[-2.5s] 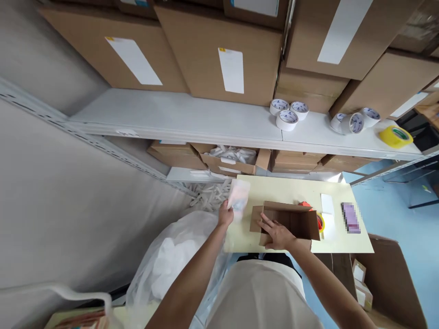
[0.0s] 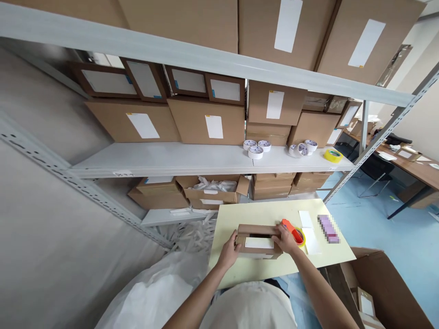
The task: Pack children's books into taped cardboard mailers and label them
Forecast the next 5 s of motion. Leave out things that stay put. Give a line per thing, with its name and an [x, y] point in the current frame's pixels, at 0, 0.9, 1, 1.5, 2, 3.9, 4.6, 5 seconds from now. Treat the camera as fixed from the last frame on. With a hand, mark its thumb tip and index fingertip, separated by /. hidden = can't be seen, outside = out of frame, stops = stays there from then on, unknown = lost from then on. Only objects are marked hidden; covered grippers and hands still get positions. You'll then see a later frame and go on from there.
small cardboard mailer box: [259, 241] [260, 238] [262, 238] [263, 238] [265, 234] [264, 237] [255, 237] [250, 235]
orange and blue tape dispenser: [294, 233] [293, 232] [293, 232] [275, 227] [276, 228] [279, 229] [293, 224] [287, 229]
left hand: [238, 244]/[237, 229] [265, 251]/[259, 231] [267, 251]/[259, 231] [268, 244]/[262, 232] [261, 221]/[262, 227] [245, 237]/[242, 234] [246, 256]/[246, 225] [272, 250]/[269, 223]
right hand: [274, 238]/[272, 224] [289, 241]/[291, 228] [289, 238]/[289, 227] [279, 213]/[281, 221] [277, 217]/[281, 225] [278, 220]/[284, 229] [287, 223]/[294, 224] [285, 228]/[291, 229]

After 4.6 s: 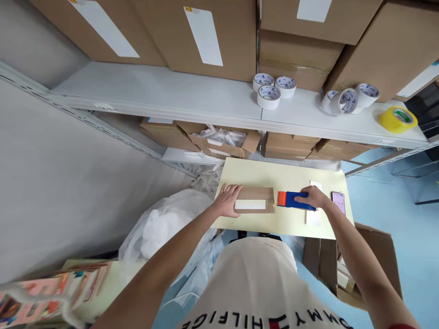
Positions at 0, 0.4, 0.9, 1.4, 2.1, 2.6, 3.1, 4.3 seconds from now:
left hand: [240, 215]/[246, 187] [267, 216]/[270, 190] [271, 216]/[274, 203] [258, 199]/[251, 185] [233, 199]/[232, 198] [237, 206]/[236, 199] unknown
right hand: [290, 198]/[297, 200] [286, 200]/[293, 202] [281, 200]/[285, 199] [292, 213]/[291, 206] [266, 211]/[269, 196] [260, 210]/[267, 198] [261, 212]/[269, 204] [264, 210]/[271, 200]

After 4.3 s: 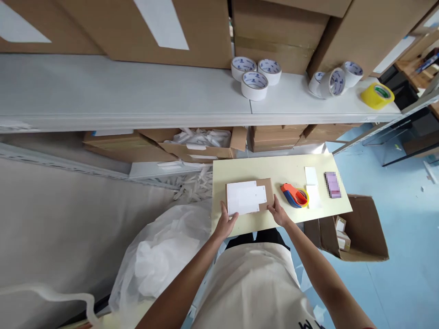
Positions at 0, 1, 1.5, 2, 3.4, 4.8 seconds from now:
small cardboard mailer box: [249, 196] [247, 196] [247, 196] [247, 196] [249, 198] [260, 196]
orange and blue tape dispenser: [294, 196] [305, 204] [304, 205] [296, 212] [277, 222] [279, 187]
left hand: [236, 212]/[221, 198] [310, 187]/[304, 188] [307, 188]/[302, 191] [283, 178]/[278, 180] [273, 192]/[271, 196] [273, 183]/[267, 169]
right hand: [269, 206]/[272, 194] [311, 207]/[309, 210] [312, 206]/[308, 210] [304, 201]/[300, 215] [282, 214]/[275, 225] [287, 191]/[280, 177]

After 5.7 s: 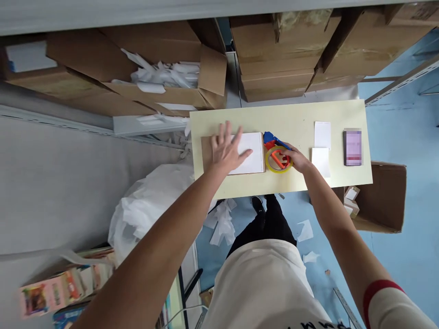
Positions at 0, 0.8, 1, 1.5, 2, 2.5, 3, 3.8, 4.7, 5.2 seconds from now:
small cardboard mailer box: [234, 154] [240, 155] [240, 152] [242, 153] [237, 151] [226, 148] stops
orange and blue tape dispenser: [277, 154] [273, 167] [272, 143] [277, 189] [274, 167] [273, 152] [257, 191] [247, 234] outside outside
left hand: [249, 150]/[235, 126] [246, 148]/[227, 129] [257, 147]/[243, 119] [258, 141]/[248, 117] [235, 143]/[210, 123] [244, 146]/[232, 124] [242, 143]/[230, 122] [241, 269]/[242, 235] unknown
right hand: [281, 154]/[277, 144] [275, 174]/[279, 156] [277, 149]/[272, 134] [282, 195]/[276, 172] [277, 175]/[281, 156] [278, 162]/[273, 143] [265, 197]/[256, 178] [254, 268]/[253, 268] outside outside

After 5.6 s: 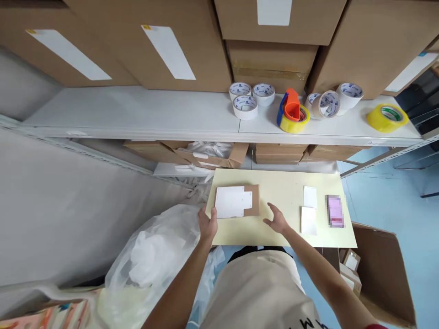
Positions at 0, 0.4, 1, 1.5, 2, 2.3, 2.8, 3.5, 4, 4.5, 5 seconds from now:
small cardboard mailer box: [237, 201] [243, 203] [261, 209] stops
white shipping label: [309, 220] [309, 220] [309, 220] [309, 220] [309, 220] [309, 220] [310, 217] [311, 206] [303, 208] [307, 209] [307, 203]
left hand: [216, 205]/[211, 202] [226, 216]/[224, 208] [242, 208]/[242, 202] [245, 209]/[239, 195] [278, 219]/[277, 208] [301, 226]/[303, 222] [302, 234]/[301, 227] [303, 201]/[301, 201] [315, 214]/[314, 221] [310, 205]/[309, 211] [309, 192]/[303, 196]
right hand: [264, 217]/[266, 202] [259, 221]/[265, 207] [272, 220]/[282, 205] [271, 220]/[284, 203] [301, 230]/[304, 211] [306, 232]/[301, 216] [312, 230]/[306, 229] [313, 215]/[309, 215] [310, 217]/[308, 222] [311, 220]/[307, 213] [315, 213]/[317, 201]

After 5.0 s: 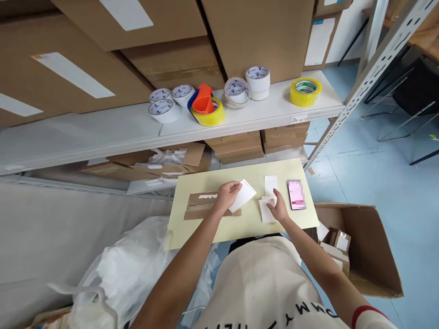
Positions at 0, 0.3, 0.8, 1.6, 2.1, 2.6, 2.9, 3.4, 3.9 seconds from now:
white shipping label: [241, 195] [244, 204] [211, 223] [128, 292] [134, 278] [125, 272] [135, 246] [150, 213] [123, 228]
white label backing paper: hidden hidden hidden hidden hidden hidden [122, 237] [105, 203] hidden
left hand: [243, 184]/[242, 188] [238, 193]/[242, 195] [206, 233]/[210, 230] [108, 315]/[135, 298] [129, 284]/[151, 278] [143, 271]/[159, 272] [119, 250]/[131, 256] [107, 208]/[111, 209] [126, 188]/[131, 179]
right hand: [267, 203]/[271, 190] [251, 208]/[256, 193] [222, 229]/[228, 211] [132, 303]/[131, 296] [144, 285]/[143, 278] [151, 270]/[157, 268] [152, 236]/[165, 240] [157, 228]/[170, 230] [139, 241]/[155, 241]

